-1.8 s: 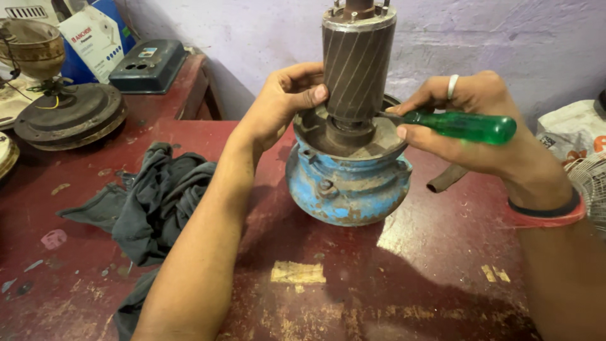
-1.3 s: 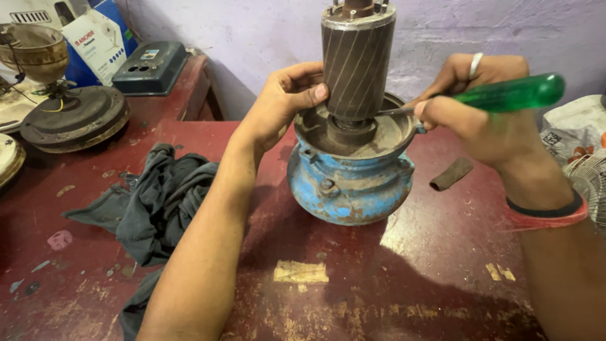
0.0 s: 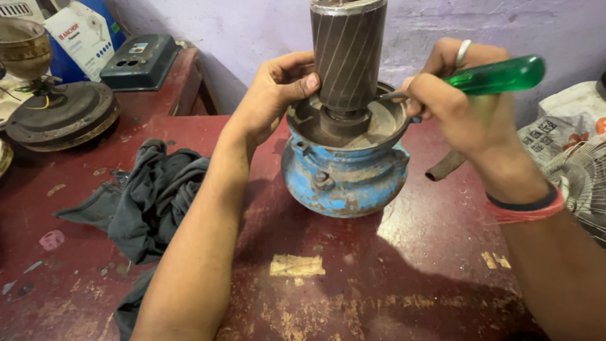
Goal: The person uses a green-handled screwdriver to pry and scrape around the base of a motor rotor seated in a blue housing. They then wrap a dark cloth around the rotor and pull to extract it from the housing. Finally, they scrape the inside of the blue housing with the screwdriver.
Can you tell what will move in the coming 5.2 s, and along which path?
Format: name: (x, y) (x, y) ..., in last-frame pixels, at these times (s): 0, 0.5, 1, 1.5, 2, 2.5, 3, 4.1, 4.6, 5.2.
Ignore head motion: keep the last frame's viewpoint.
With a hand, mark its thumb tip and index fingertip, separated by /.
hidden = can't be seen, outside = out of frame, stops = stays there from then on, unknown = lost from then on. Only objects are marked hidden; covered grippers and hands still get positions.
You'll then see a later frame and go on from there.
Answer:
green-handled screwdriver: (456, 84) (453, 79) (479, 63) (444, 91) (441, 99) (442, 95) (420, 115) (391, 136) (394, 155) (395, 148)
right hand: (421, 80)/(419, 96) (411, 78)/(412, 84) (446, 70)/(443, 86) (407, 90)/(404, 101) (405, 95)/(402, 106) (414, 90)/(407, 98) (391, 124)/(386, 113) (365, 136)/(364, 123) (365, 165)/(347, 145) (376, 159)/(363, 146)

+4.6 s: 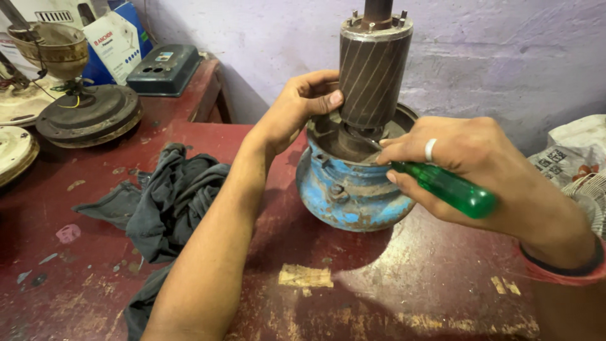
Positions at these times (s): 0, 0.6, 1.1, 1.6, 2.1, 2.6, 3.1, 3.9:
green-handled screwdriver: (415, 170) (414, 164) (413, 155) (410, 165) (411, 154) (415, 161) (414, 150) (435, 148)
right hand: (386, 177)/(372, 158) (395, 172)/(383, 160) (392, 162)/(388, 146) (394, 172)/(386, 155) (390, 166)/(382, 147) (397, 173)/(389, 152) (387, 159)/(383, 139) (442, 167)/(432, 146)

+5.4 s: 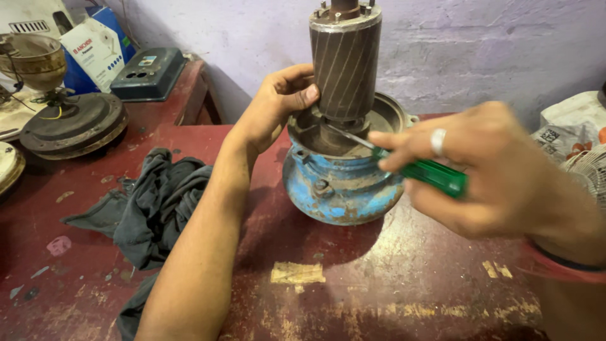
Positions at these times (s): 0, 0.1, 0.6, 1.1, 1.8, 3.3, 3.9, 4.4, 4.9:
green-handled screwdriver: (400, 162) (409, 164) (394, 147) (406, 161) (488, 85) (412, 54) outside (470, 144) (451, 148)
blue motor housing with rotor: (345, 154) (347, 156) (345, 154) (345, 153) (347, 151) (358, 155) (361, 155) (361, 160) (366, 162)
left hand: (318, 91)/(330, 68) (320, 92)/(331, 69) (319, 92)/(332, 70) (320, 93)/(332, 70) (313, 93)/(323, 72) (315, 111)/(335, 93) (321, 110)/(334, 92) stops
right hand: (422, 186)/(407, 174) (427, 183)/(408, 169) (401, 162)/(384, 154) (425, 176)/(406, 174) (532, 91)/(537, 56) (411, 51)/(418, 46) outside (494, 146)/(508, 129) (474, 161)/(471, 155)

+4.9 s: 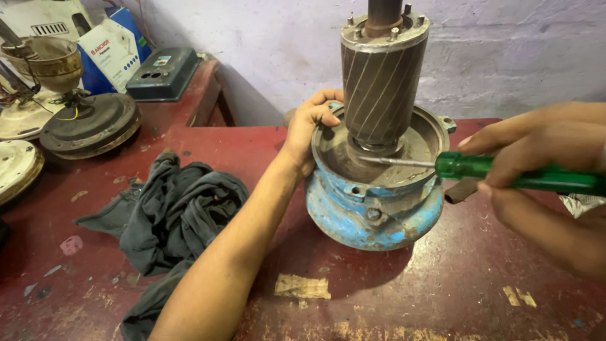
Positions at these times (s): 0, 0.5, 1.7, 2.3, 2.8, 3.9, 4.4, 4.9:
green-handled screwdriver: (464, 167) (460, 167) (469, 163) (451, 158) (460, 162) (434, 164) (450, 169) (517, 139)
right hand: (489, 182)/(486, 176) (485, 182)/(456, 153) (463, 163)/(452, 155) (467, 173)/(456, 161) (469, 162)/(458, 158) (440, 183)/(444, 170) (473, 186)/(465, 168) (516, 139)/(528, 132)

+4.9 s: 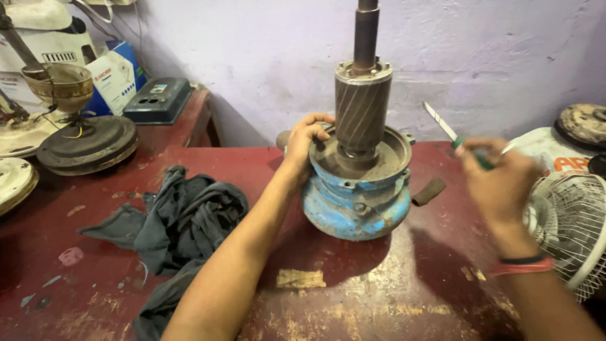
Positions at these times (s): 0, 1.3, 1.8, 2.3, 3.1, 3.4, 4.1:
green-handled screwdriver: (460, 148) (428, 194) (426, 195) stops
dark grey cloth: (180, 227) (255, 180) (281, 221) (283, 219) (274, 249) (280, 238) (282, 241)
left hand: (325, 137)/(334, 121) (208, 106)/(208, 95) (286, 184)/(298, 158) (306, 155)/(297, 152) (377, 190)/(339, 157) (373, 193)/(355, 138) (384, 185)/(354, 136)
right hand: (462, 149)/(469, 143) (416, 198)/(420, 190) (419, 194)/(418, 222) (403, 228)/(402, 238) (385, 157)/(368, 137) (385, 156)/(364, 141) (387, 161)/(379, 141)

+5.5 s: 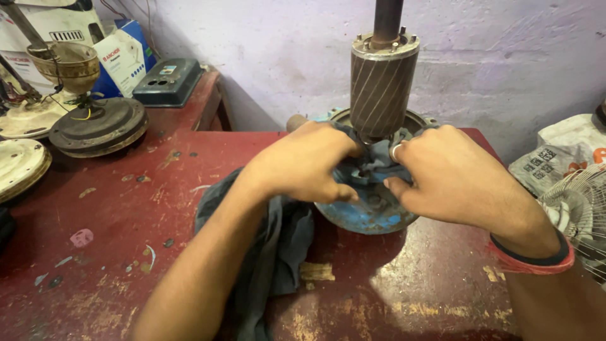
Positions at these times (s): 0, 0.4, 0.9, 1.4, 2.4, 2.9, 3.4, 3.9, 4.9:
dark grey cloth: (282, 225) (283, 195) (281, 229) (281, 220) (279, 221) (279, 221) (282, 217) (278, 211) (274, 218)
left hand: (352, 200)/(352, 163) (346, 112)/(345, 102) (366, 202)/(365, 150) (363, 190)/(371, 166) (347, 161)/(343, 157) (360, 174)/(358, 153) (365, 147)/(345, 150) (332, 145)/(328, 142) (352, 160)/(362, 160)
right hand: (389, 184)/(411, 171) (424, 103)/(410, 98) (391, 153)/(423, 167) (393, 142)/(393, 163) (380, 161)/(399, 169) (477, 94)/(460, 62) (406, 152)/(436, 153) (365, 201)/(368, 163) (404, 153)/(405, 149)

